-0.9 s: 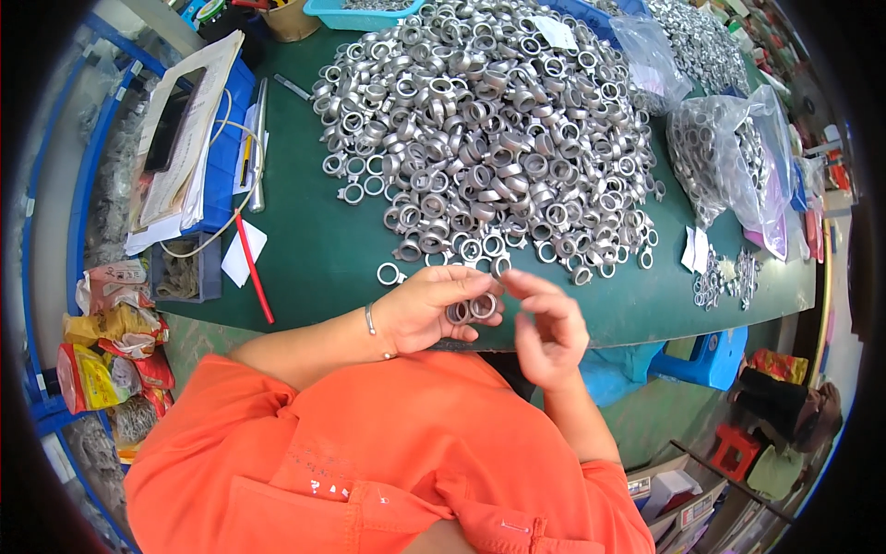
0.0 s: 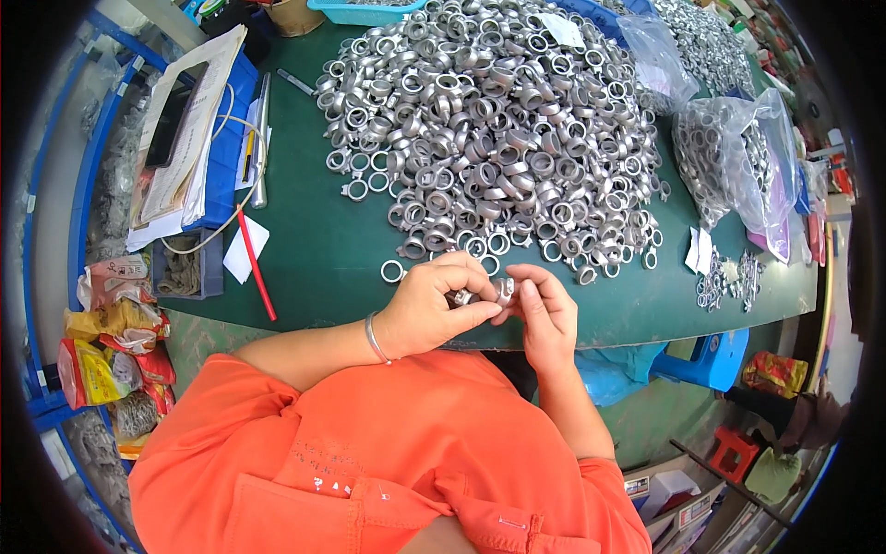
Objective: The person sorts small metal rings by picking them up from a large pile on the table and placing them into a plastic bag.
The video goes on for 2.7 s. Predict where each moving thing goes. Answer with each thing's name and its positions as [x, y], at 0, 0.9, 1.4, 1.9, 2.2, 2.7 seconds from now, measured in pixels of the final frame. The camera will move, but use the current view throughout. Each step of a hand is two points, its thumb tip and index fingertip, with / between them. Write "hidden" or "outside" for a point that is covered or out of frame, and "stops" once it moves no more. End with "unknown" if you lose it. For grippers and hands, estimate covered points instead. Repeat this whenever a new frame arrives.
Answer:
silver metal ring: [505, 291] [469, 268] hidden hidden hidden hidden
silver metal ring: hidden hidden [481, 278] [507, 282] hidden hidden
left hand: [490, 312]/[491, 302] [472, 282]/[490, 271] [476, 277]/[495, 288] [489, 283]/[493, 289] [476, 278]/[491, 298] [492, 294]/[492, 288]
right hand: [523, 287]/[512, 270] [528, 249]/[532, 235] [492, 292]/[501, 264] [524, 275]/[515, 269] [511, 297]/[518, 285] [506, 297]/[511, 291]

